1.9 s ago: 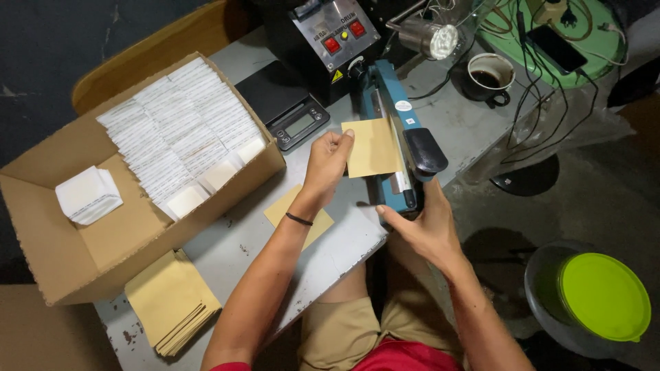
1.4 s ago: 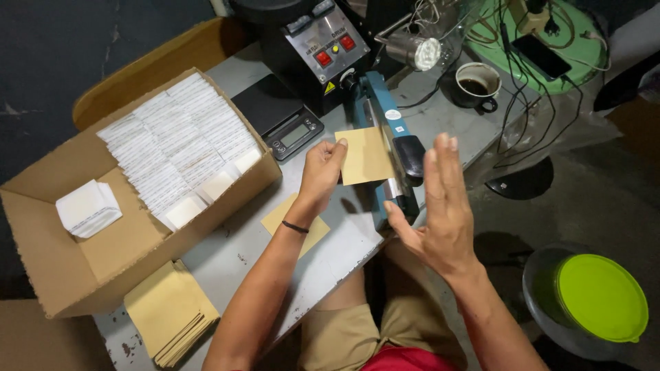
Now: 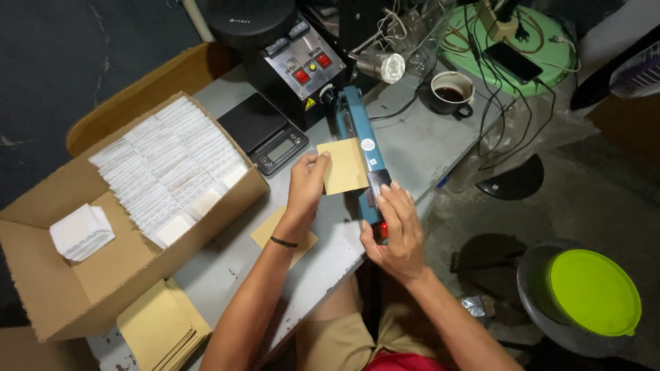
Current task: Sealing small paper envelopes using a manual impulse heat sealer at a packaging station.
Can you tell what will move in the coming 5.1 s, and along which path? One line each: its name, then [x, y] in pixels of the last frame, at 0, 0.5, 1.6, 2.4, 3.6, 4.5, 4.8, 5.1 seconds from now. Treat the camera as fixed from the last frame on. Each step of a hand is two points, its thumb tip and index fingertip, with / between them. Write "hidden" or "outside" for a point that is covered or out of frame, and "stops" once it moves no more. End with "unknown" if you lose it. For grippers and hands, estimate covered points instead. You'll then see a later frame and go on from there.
tan paper envelope: [343, 166] [343, 165] [343, 166] [342, 166] [345, 166] [310, 181] [282, 209] [264, 253]
blue heat sealer lever with black grip: [369, 151] [369, 152] [369, 151] [369, 150] [371, 152] [372, 134] stops
left hand: [325, 154]/[325, 159] [335, 161]/[326, 158] [333, 163]/[325, 158] [333, 165]/[325, 157] [329, 171]/[332, 175] [293, 191]/[295, 198] [267, 220]/[270, 226] [244, 237]/[231, 218]
right hand: [362, 221]/[377, 197] [362, 219]/[378, 197] [361, 218]/[378, 196] [360, 218]/[376, 197] [362, 222]/[379, 202] [325, 241]/[328, 250] [288, 217]/[297, 198] [269, 228]/[269, 235]

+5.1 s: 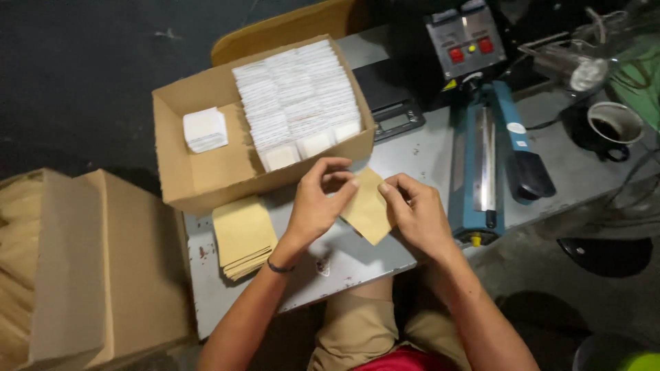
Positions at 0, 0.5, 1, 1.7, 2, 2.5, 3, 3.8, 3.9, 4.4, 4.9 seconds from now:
tan paper envelope: [368, 206] [353, 218] [342, 222] [307, 217] [278, 215] [239, 229] stops
left hand: [357, 184]/[350, 163] [337, 189]/[337, 188] [310, 194]/[310, 200] [256, 199]/[262, 202] [239, 236]/[234, 225] [201, 243]/[200, 255] [209, 245]/[212, 235] [313, 219]/[310, 211] [333, 219]/[330, 211] [348, 213]/[339, 198] [349, 213]/[340, 196]
right hand: [382, 186]/[378, 192] [368, 200]/[369, 202] [369, 197]/[366, 202] [322, 228]/[317, 232] [289, 223]/[290, 224] [245, 234]/[257, 220] [251, 234]/[245, 224] [354, 210]/[370, 196] [356, 213]/[385, 189] [357, 217]/[390, 186] [367, 213]/[385, 186]

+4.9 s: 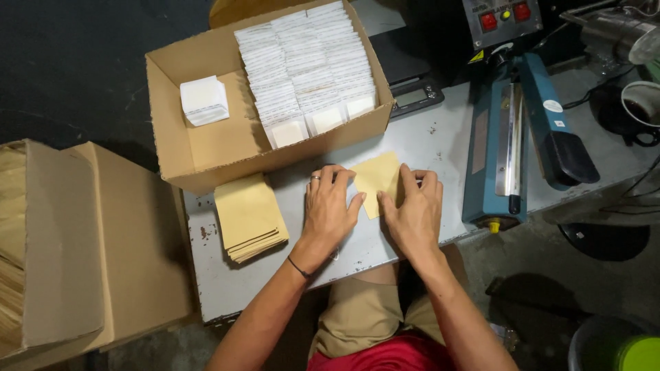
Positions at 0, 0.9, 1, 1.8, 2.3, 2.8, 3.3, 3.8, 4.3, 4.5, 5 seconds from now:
tan paper envelope: [376, 184] [383, 185] [382, 184] [414, 170] [428, 166] [436, 153] [450, 142] [479, 140] [487, 143] stops
left hand: [362, 197]/[353, 178] [357, 172]/[359, 177] [354, 170]/[358, 177] [388, 161]/[392, 172] [406, 152]/[406, 159] [414, 149]/[414, 159] [429, 136]/[426, 147] [460, 133]/[459, 140] [463, 134]/[461, 141] stops
right hand: [383, 197]/[403, 169] [407, 178]/[405, 171] [408, 181]/[410, 173] [423, 196]/[423, 198] [466, 181]/[456, 186] [475, 178]/[462, 183] [501, 184]/[505, 198] [491, 199]/[548, 160] stops

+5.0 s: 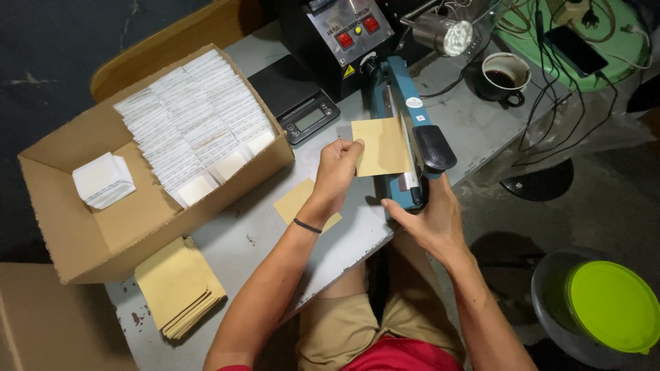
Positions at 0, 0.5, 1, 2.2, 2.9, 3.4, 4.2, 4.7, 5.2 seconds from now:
blue heat sealer lever with black grip: [418, 112] [418, 112] [414, 121] [410, 133] stops
left hand: [357, 146]/[360, 152] [355, 146]/[359, 152] [356, 147]/[360, 153] [353, 142]/[353, 144] [358, 144]/[350, 150] [357, 143]/[344, 146] [358, 146]/[344, 147] [358, 147]/[346, 147] [360, 144]/[359, 148]
right hand: [386, 202]/[423, 155] [395, 200]/[463, 144] [396, 199]/[419, 163] [392, 207]/[410, 186] [393, 205]/[410, 186] [393, 205]/[409, 187] [393, 205]/[409, 187] [393, 205]/[410, 186] [395, 197]/[408, 180]

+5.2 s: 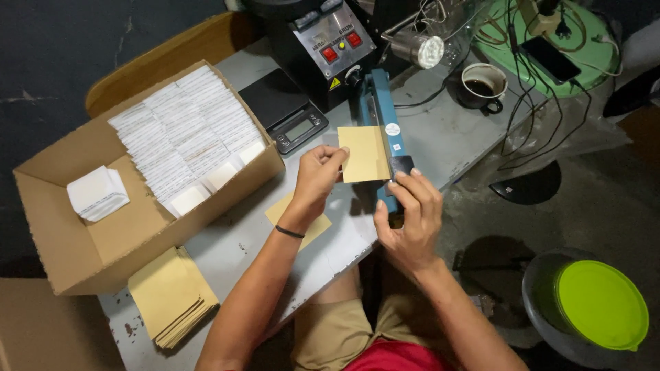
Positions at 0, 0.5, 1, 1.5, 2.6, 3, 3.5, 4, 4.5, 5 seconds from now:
tan paper envelope: [365, 154] [346, 157] [313, 177] [300, 221] [295, 219] [296, 217] [296, 209] [288, 202] [301, 195] [234, 243]
blue heat sealer lever with black grip: [394, 136] [398, 122] stops
left hand: [346, 151]/[346, 155] [326, 157]/[327, 163] [296, 184]/[298, 189] [293, 195]/[290, 186] [283, 202]/[283, 198] [277, 201]/[279, 200] [266, 201]/[268, 201] [253, 199]/[253, 199] [228, 192]/[233, 195] [193, 270]/[201, 274]
right hand: [379, 200]/[390, 183] [371, 220]/[378, 211] [322, 191]/[339, 158] [296, 197]/[292, 194] [297, 192]/[295, 194] [300, 177]/[298, 183] [312, 166]/[310, 173] [273, 232]/[294, 197] [318, 203]/[320, 205] [255, 236]/[253, 231]

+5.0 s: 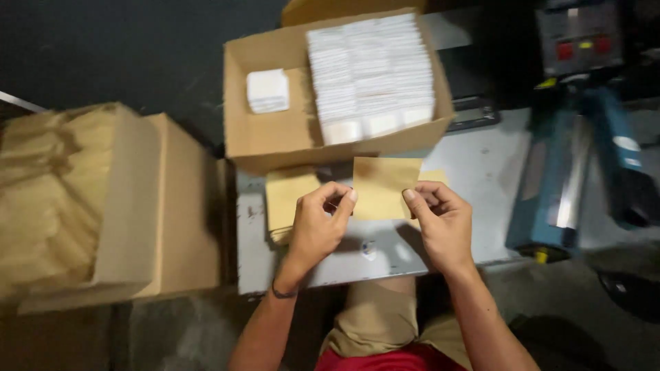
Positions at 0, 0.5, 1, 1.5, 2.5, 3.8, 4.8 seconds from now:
tan paper envelope: [386, 189] [290, 196] [290, 198] stops
tan paper envelope: [433, 180] [433, 180] [433, 180] [433, 180] [432, 197] [429, 192] [434, 185]
left hand: [354, 193]/[356, 200] [261, 206]/[263, 217] [265, 207]/[259, 219] [267, 209]/[272, 200] [404, 207]/[401, 181] [403, 174]/[405, 174] [407, 169]/[404, 176]
right hand: [411, 192]/[411, 187] [309, 202]/[313, 209] [303, 205]/[314, 207] [308, 201]/[307, 190] [423, 212]/[464, 186] [453, 188]/[447, 192] [434, 202]/[460, 182]

